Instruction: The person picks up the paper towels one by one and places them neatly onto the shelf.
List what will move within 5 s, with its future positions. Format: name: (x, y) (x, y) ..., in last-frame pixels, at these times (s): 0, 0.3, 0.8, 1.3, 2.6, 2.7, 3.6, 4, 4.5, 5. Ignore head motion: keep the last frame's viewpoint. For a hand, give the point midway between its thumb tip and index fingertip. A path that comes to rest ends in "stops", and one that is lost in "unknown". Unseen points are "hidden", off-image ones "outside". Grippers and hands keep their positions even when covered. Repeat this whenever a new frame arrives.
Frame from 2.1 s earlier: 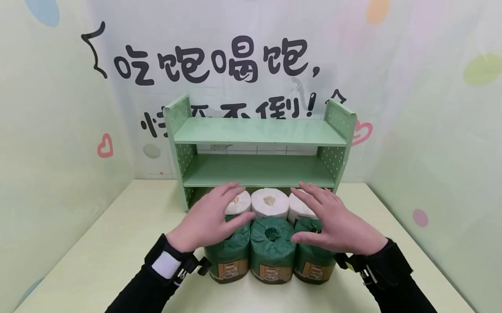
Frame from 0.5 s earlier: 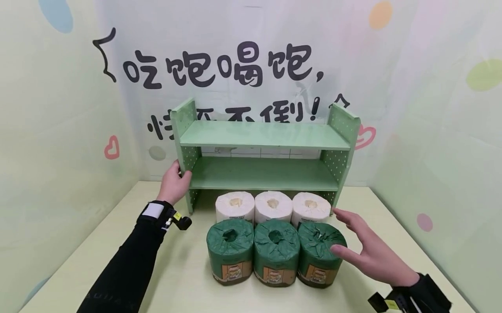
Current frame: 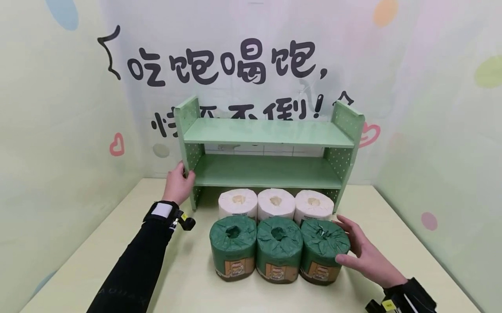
green-wrapped paper roll: (323, 251) (324, 250) (324, 250) (325, 250) (340, 235) (340, 231) (323, 179) (319, 173) (316, 169) (314, 165)
right hand: (328, 233) (323, 238) (320, 243) (320, 242) (339, 225) (339, 222) (322, 169) (318, 164) (318, 161) (318, 157)

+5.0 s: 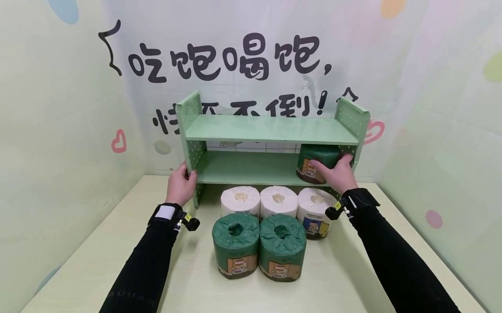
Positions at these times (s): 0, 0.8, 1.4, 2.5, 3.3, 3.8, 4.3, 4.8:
right hand: (322, 155) (321, 155) (325, 162) (317, 188) (303, 209) (289, 228) (282, 236) (278, 240)

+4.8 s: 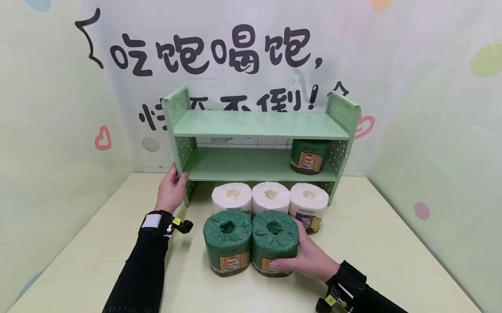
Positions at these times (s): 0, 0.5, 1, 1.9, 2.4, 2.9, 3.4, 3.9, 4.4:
green-wrapped paper roll: (275, 243) (276, 244) (278, 245) (290, 231) (288, 201) (282, 174) (277, 167) (274, 163) (272, 160)
right hand: (270, 236) (271, 236) (274, 236) (288, 221) (285, 191) (281, 164) (280, 157) (277, 156) (275, 154)

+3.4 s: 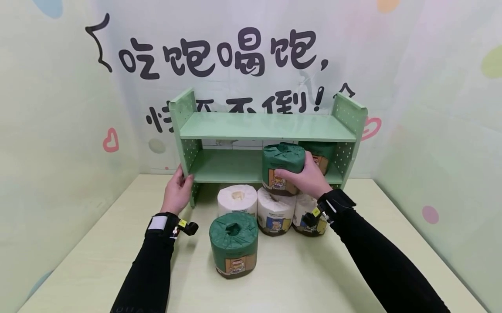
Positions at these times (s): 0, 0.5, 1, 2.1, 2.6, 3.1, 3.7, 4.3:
green-wrapped paper roll: (282, 169) (280, 164) (277, 162) (273, 158) stops
right hand: (286, 159) (283, 157) (281, 156) (277, 150) (281, 152) (283, 166) (270, 187) (246, 215)

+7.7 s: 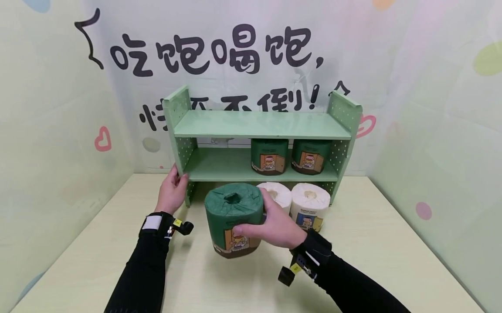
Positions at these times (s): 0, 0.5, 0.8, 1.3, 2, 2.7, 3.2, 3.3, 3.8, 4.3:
green-wrapped paper roll: (235, 220) (232, 189) (232, 176) (228, 169) (224, 164) (220, 160) (217, 158) stops
right hand: (232, 206) (231, 177) (231, 166) (230, 160) (228, 157) (221, 160) (213, 163) (212, 163) (211, 165) (222, 168)

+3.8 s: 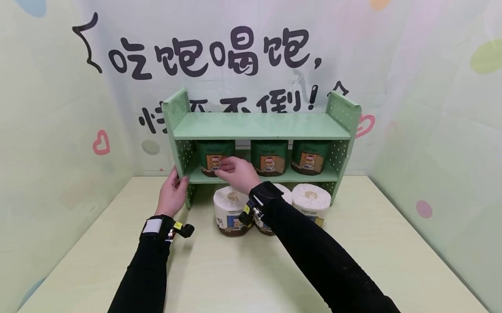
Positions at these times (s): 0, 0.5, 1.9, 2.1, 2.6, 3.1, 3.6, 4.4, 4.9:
left hand: (178, 168) (178, 168) (211, 180) (215, 182) (215, 187) (217, 197) (220, 200) stops
right hand: (211, 167) (222, 169) (323, 148) (337, 145) (335, 156) (327, 169) stops

